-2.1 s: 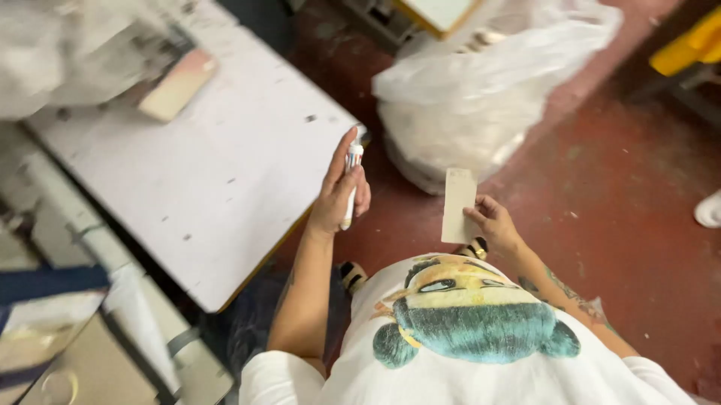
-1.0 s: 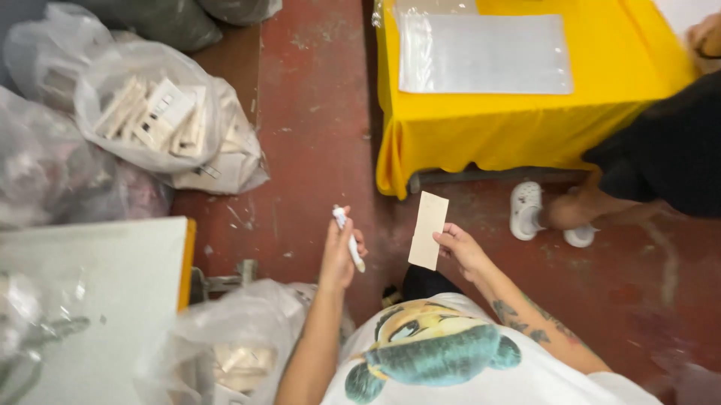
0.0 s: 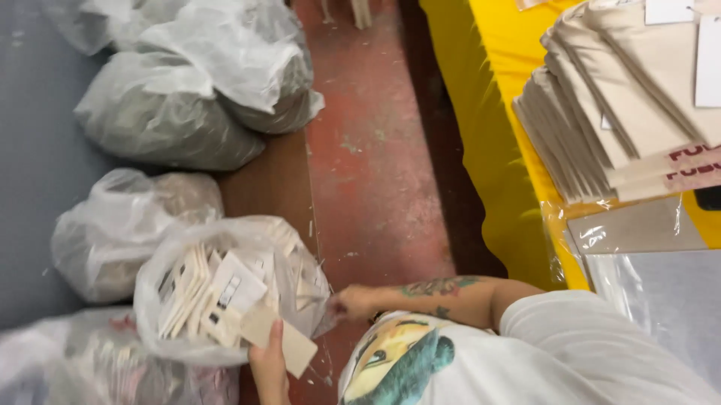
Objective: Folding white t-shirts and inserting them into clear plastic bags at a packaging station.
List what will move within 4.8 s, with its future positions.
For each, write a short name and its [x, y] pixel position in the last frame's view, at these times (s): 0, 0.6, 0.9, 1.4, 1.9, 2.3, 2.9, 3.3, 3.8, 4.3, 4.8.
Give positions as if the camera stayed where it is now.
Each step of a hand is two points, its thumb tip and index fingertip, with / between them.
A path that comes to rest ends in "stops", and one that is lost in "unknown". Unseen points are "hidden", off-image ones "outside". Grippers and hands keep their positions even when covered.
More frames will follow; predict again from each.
small rectangular cardboard card: [278, 340] [263, 124] [267, 79] outside outside outside outside outside stops
left hand: [277, 323]/[269, 318] [265, 97]/[258, 103] [272, 57]/[257, 57] outside outside outside outside outside outside outside outside
right hand: [334, 322]/[331, 317] [366, 74]/[367, 74] outside outside outside outside outside outside outside outside outside

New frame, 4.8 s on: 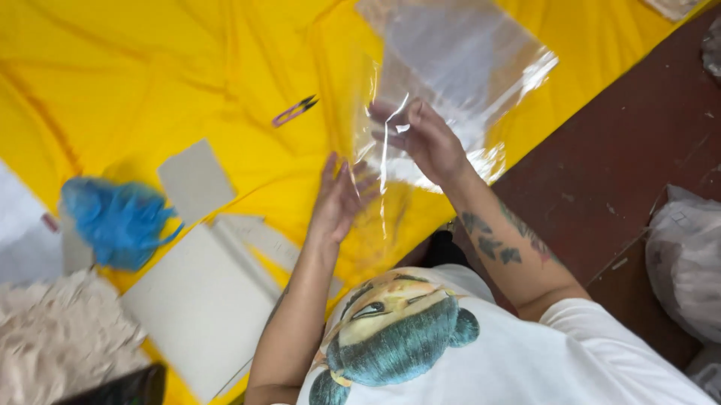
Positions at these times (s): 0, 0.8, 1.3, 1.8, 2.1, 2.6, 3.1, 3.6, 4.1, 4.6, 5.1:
single clear plastic bag: [394, 158] [451, 112] [435, 96] [429, 92] [434, 87] [470, 63] [522, 56] [510, 88] [509, 82] [509, 80] [506, 63]
stack of clear plastic bags: [462, 79] [435, 69] [437, 83] [430, 86] [433, 82] [470, 56] [524, 46] [524, 38] stops
narrow cardboard strip with writing: [276, 245] [276, 245] [276, 245] [276, 245] [276, 245] [246, 238] [275, 256] [257, 253] [262, 248] [260, 257] [261, 250]
left hand: [345, 165]/[333, 153] [429, 83]/[394, 80] [416, 90]/[397, 90] [387, 113]/[366, 101] [387, 112]/[387, 105] [285, 223]/[262, 222] [272, 247]/[266, 236] [272, 255]/[262, 249] [259, 213]/[246, 220] [263, 219]/[245, 216] [246, 218]/[238, 209]
right hand: [409, 113]/[411, 122] [527, 56]/[530, 58] [488, 110]/[491, 109] [479, 101]/[481, 103] [488, 74]/[481, 96] [503, 75]/[508, 82] [565, 47]/[578, 48] [503, 80]/[510, 53] [510, 72]/[522, 48] [500, 76]/[516, 49] [499, 69]/[510, 48]

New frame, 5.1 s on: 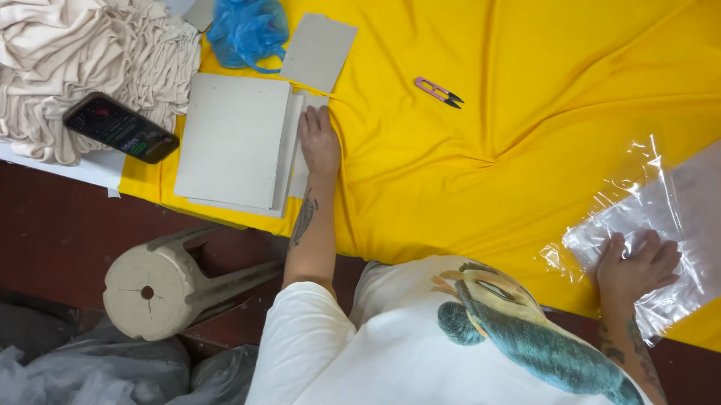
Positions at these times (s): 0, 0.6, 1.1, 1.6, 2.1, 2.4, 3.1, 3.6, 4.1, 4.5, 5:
single clear plastic bag: [631, 236] [639, 236] [632, 245] [662, 221] [672, 229] [676, 243] [666, 217] stops
left hand: [321, 118]/[323, 107] [347, 121]/[346, 103] [602, 193]/[607, 180] [684, 217]/[703, 183] outside outside outside/[706, 49] outside outside outside outside
right hand: [619, 235]/[650, 231] [663, 234]/[670, 233] outside outside outside outside outside outside outside outside outside

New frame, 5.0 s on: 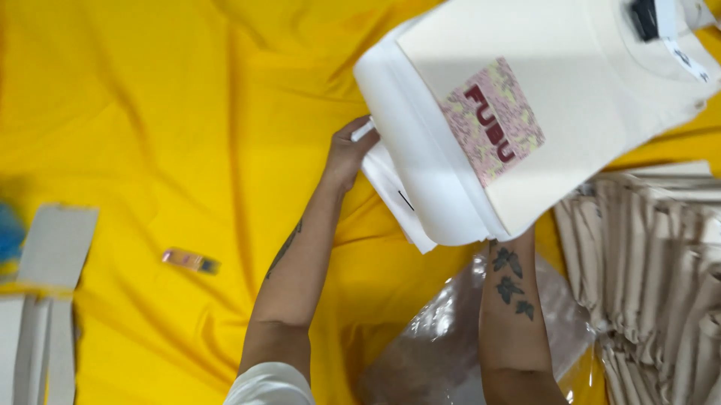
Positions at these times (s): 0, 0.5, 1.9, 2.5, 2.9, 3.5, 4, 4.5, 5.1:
stack of folded t-shirts with paper: [524, 124] [241, 171] outside stops
folded cream FUBU t-shirt with paper: [535, 113] [263, 149] outside outside outside outside [326, 379] [323, 381] [315, 368]
left hand: [379, 131]/[375, 119] [180, 234]/[175, 220] outside outside outside outside outside [334, 353]/[326, 302] [313, 324]/[314, 301]
right hand: [538, 192]/[515, 168] [289, 259]/[281, 225] [51, 249]/[76, 254] outside outside outside [351, 374]/[353, 341] [342, 355]/[355, 325] [362, 398]/[391, 365]

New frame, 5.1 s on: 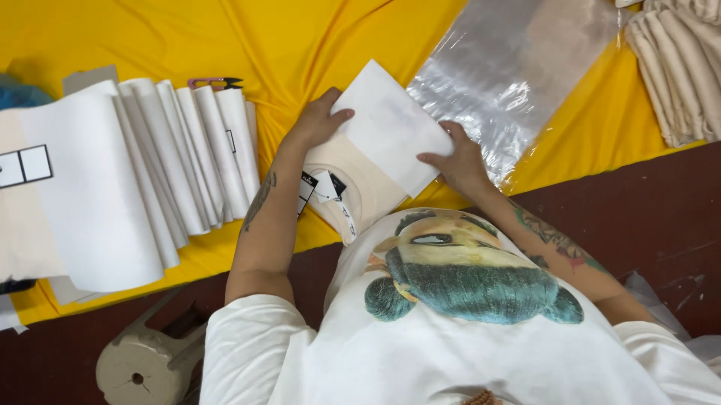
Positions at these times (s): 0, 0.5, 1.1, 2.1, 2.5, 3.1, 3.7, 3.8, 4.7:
single clear plastic bag: [505, 79] [489, 84] [486, 81] [492, 72] [498, 67] [489, 61] [493, 57] [490, 57] [458, 44]
folded cream FUBU t-shirt with paper: [366, 152] [348, 156] [371, 169] [372, 160] [372, 160] [378, 166] [390, 157] [391, 156] [389, 146]
left hand: [353, 110]/[347, 96] [315, 114]/[318, 105] [349, 119]/[351, 109] [459, 82]/[457, 82] [446, 66]/[436, 50] [376, 98]/[374, 89] [390, 89]/[389, 48] [393, 83]/[399, 35] [367, 75]/[366, 62]
right hand: [418, 159]/[437, 127] [450, 136]/[452, 138] [488, 99]/[481, 98] [473, 106]/[533, 58] [476, 83]/[470, 69] [425, 78]/[411, 64] [425, 117]/[408, 99] [427, 112]/[409, 91] [459, 103]/[455, 105]

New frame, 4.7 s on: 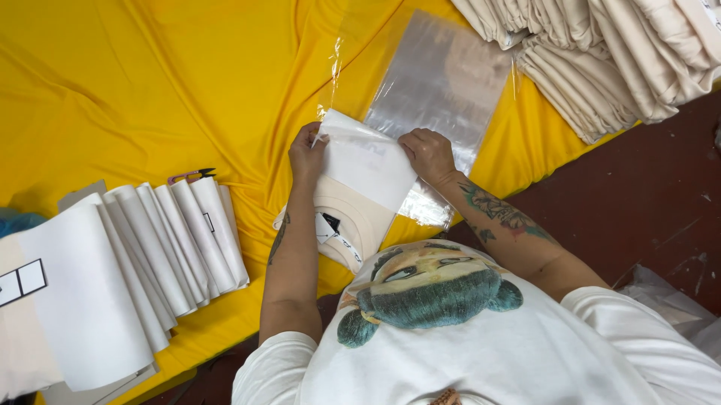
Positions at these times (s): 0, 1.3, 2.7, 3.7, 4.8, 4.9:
single clear plastic bag: [397, 96] [338, 67] [328, 89] [324, 103] stops
folded cream FUBU t-shirt with paper: [351, 189] [361, 174] [349, 170] [346, 175] [351, 181] [351, 182]
left hand: [323, 135]/[320, 125] [374, 112]/[378, 101] [301, 167]/[305, 166] [316, 189]/[321, 182] [319, 182]/[315, 169] [321, 167]/[306, 136]
right hand: [404, 141]/[401, 143] [399, 117]/[399, 119] [385, 145]/[397, 134] [385, 163]/[376, 129] [347, 149]/[352, 150] [347, 148]/[351, 149]

